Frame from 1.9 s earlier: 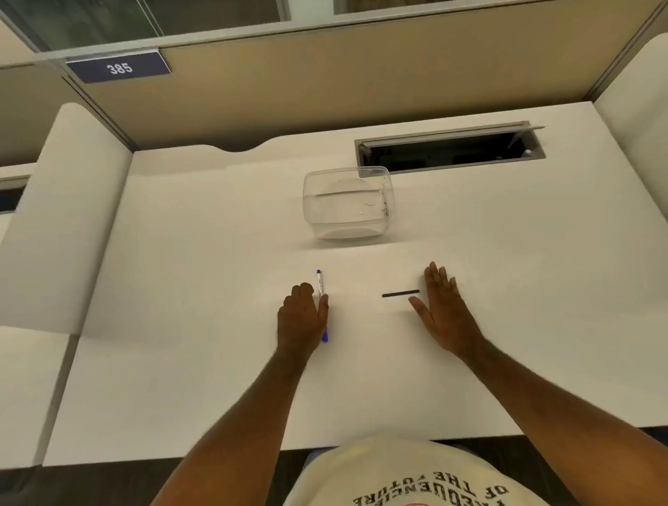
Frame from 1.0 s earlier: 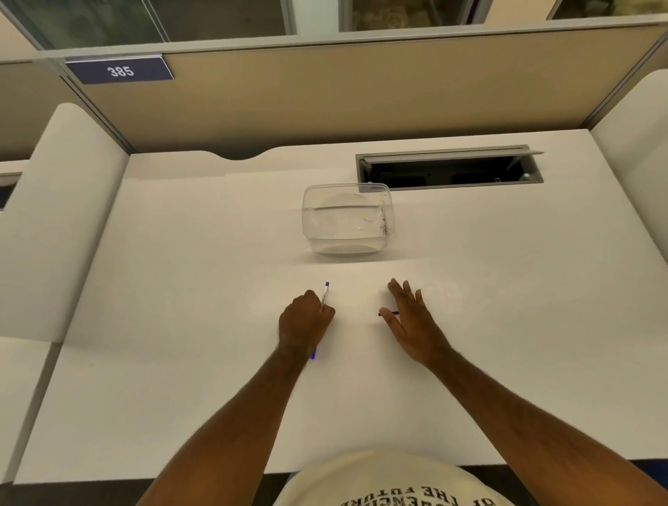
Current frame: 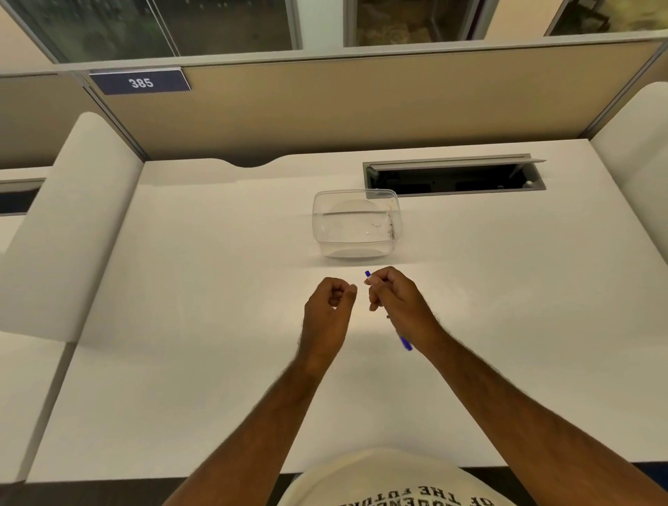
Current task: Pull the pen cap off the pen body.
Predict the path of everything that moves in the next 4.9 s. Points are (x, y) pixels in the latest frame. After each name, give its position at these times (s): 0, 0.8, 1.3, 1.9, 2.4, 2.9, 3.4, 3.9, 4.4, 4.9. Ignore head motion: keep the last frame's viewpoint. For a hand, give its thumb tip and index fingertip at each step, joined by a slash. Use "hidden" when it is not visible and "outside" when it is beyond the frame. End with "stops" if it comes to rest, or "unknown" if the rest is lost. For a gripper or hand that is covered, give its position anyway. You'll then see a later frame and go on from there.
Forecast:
white pen body with blue end: (389, 313) (346, 325) (334, 298) stops
small blue pen cap: (368, 273) (361, 284) (372, 283) hidden hidden hidden hidden hidden hidden (382, 299)
left hand: (350, 285)/(352, 289) (346, 284)/(349, 282) (350, 294)/(351, 293) (350, 297)/(350, 293) (352, 298)/(352, 292) (351, 298)/(354, 291) (352, 296)/(355, 291) (352, 301)/(356, 297) stops
right hand: (375, 281)/(364, 286) (358, 288)/(355, 290) (372, 285)/(369, 291) (377, 296)/(381, 317) (379, 292)/(382, 311) (381, 299)/(385, 305) (380, 288)/(385, 309) (375, 295)/(382, 316) (379, 292)/(384, 315) (382, 300)/(387, 303)

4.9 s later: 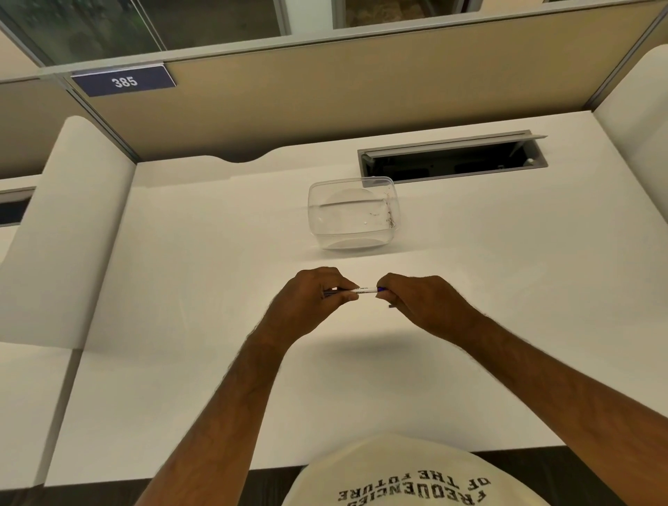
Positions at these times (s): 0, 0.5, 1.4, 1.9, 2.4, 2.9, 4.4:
right hand: (381, 291)/(387, 293) (378, 285)/(387, 302) (376, 292)/(381, 299) (377, 305)/(382, 304) stops

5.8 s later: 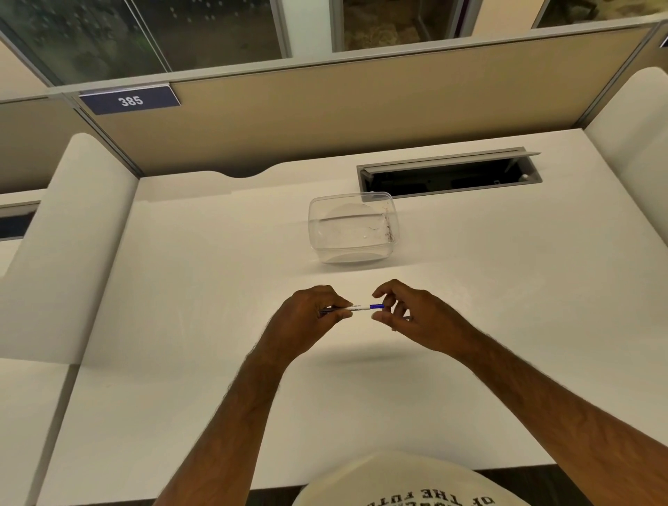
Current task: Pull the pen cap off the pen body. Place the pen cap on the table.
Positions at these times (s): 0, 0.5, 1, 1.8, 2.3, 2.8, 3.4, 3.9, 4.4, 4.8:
small blue pen cap: (378, 307) (377, 307) (378, 307) (379, 307) (378, 307) (376, 308) (377, 306) (379, 306) (389, 300) (391, 287)
right hand: (375, 312)/(377, 305) (381, 306)/(382, 312) (382, 308)/(383, 313) (381, 311)/(382, 310) (381, 309)/(379, 305) (381, 307)/(379, 312) (382, 303)/(382, 315) (388, 310)/(387, 309) (398, 302)/(392, 298) (398, 289)/(395, 284)

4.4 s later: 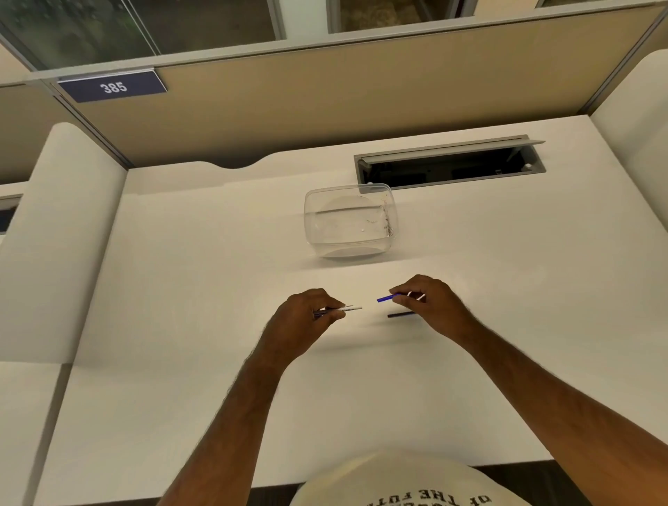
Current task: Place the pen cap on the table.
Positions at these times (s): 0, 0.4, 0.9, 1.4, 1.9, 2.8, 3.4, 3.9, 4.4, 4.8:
white pen body with blue end: (323, 312) (326, 306) (327, 302) (326, 306) (331, 314) (367, 295) (385, 287) (379, 294) (379, 295) (373, 302)
small blue pen cap: (388, 297) (390, 282) stops
left hand: (341, 312)/(344, 309) (344, 306)/(347, 304) (345, 303)/(348, 299) (344, 306)/(346, 302) (344, 309)/(345, 311) (340, 302)/(350, 300) (346, 319)/(334, 297) (329, 331)/(307, 299) stops
right hand: (397, 299)/(391, 294) (397, 285)/(394, 280) (396, 286)/(394, 280) (397, 288)/(396, 280) (391, 303)/(390, 297) (374, 301)/(368, 291) (389, 287)/(381, 287) (381, 296)/(377, 294) (381, 297)/(377, 296) (373, 305)/(371, 302)

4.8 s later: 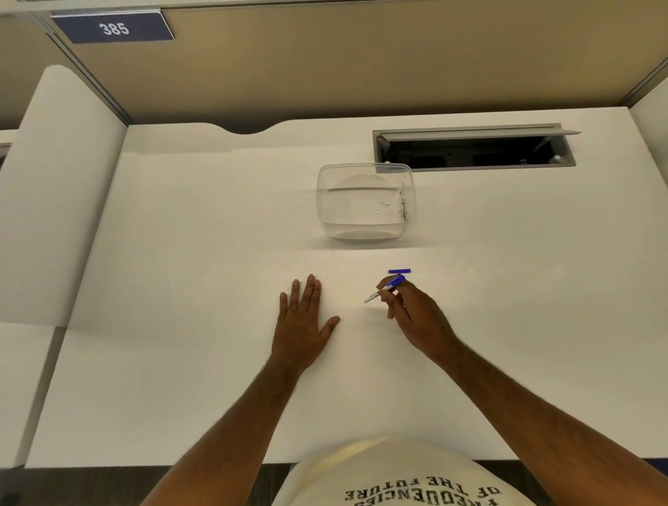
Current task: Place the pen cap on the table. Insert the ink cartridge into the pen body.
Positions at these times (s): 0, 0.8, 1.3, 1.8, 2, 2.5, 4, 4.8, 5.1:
white pen body with blue end: (384, 290) (390, 285) (410, 271) (405, 282) (387, 292) (347, 294) stops
dark blue ink cartridge: hidden (371, 302) (376, 300) (376, 299) (376, 299) (374, 299) (374, 280) (372, 210) (373, 215)
left hand: (333, 317)/(313, 283) (334, 317)/(313, 283) (333, 316)/(313, 282) (336, 308)/(327, 281) (360, 304)/(358, 291) (349, 298)/(341, 295) (314, 287)/(300, 269) stops
right hand: (385, 294)/(382, 290) (392, 285)/(388, 287) (414, 272)/(407, 272) (403, 278)/(405, 284) (380, 286)/(389, 293) (377, 299)/(373, 294) (387, 279)/(372, 273) (378, 212)/(372, 206) (382, 216)/(381, 208)

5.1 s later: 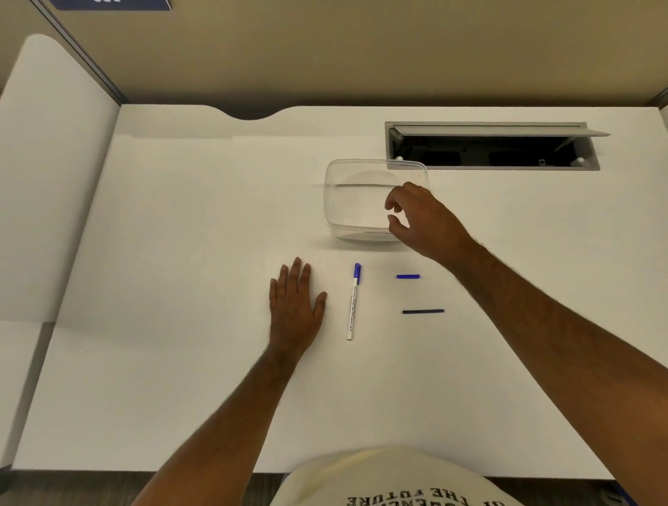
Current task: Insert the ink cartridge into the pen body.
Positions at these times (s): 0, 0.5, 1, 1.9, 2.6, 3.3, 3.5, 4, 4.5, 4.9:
white pen body with blue end: (354, 302) (354, 302) (353, 301) (337, 303) (339, 297) (337, 295) (343, 295) (342, 288) stops
dark blue ink cartridge: (423, 311) (423, 311) (424, 315) (419, 320) (415, 294) (415, 289) (405, 290) hidden hidden hidden
dark blue ink cartridge: (384, 218) (386, 227) (387, 235) stops
left hand: (319, 295)/(305, 268) (344, 290)/(335, 280) (356, 293)/(340, 294) (333, 303)/(344, 309) (335, 295)/(345, 297) (335, 295)/(345, 294) (340, 294)/(349, 293) stops
right hand: (395, 219)/(394, 211) (414, 288)/(413, 285) (427, 317)/(427, 313) (417, 320)/(423, 322) (415, 288)/(418, 291) (413, 288)/(416, 288) (397, 295)/(397, 286) (416, 295)/(417, 290) (414, 286)/(421, 277) (418, 280)/(422, 282)

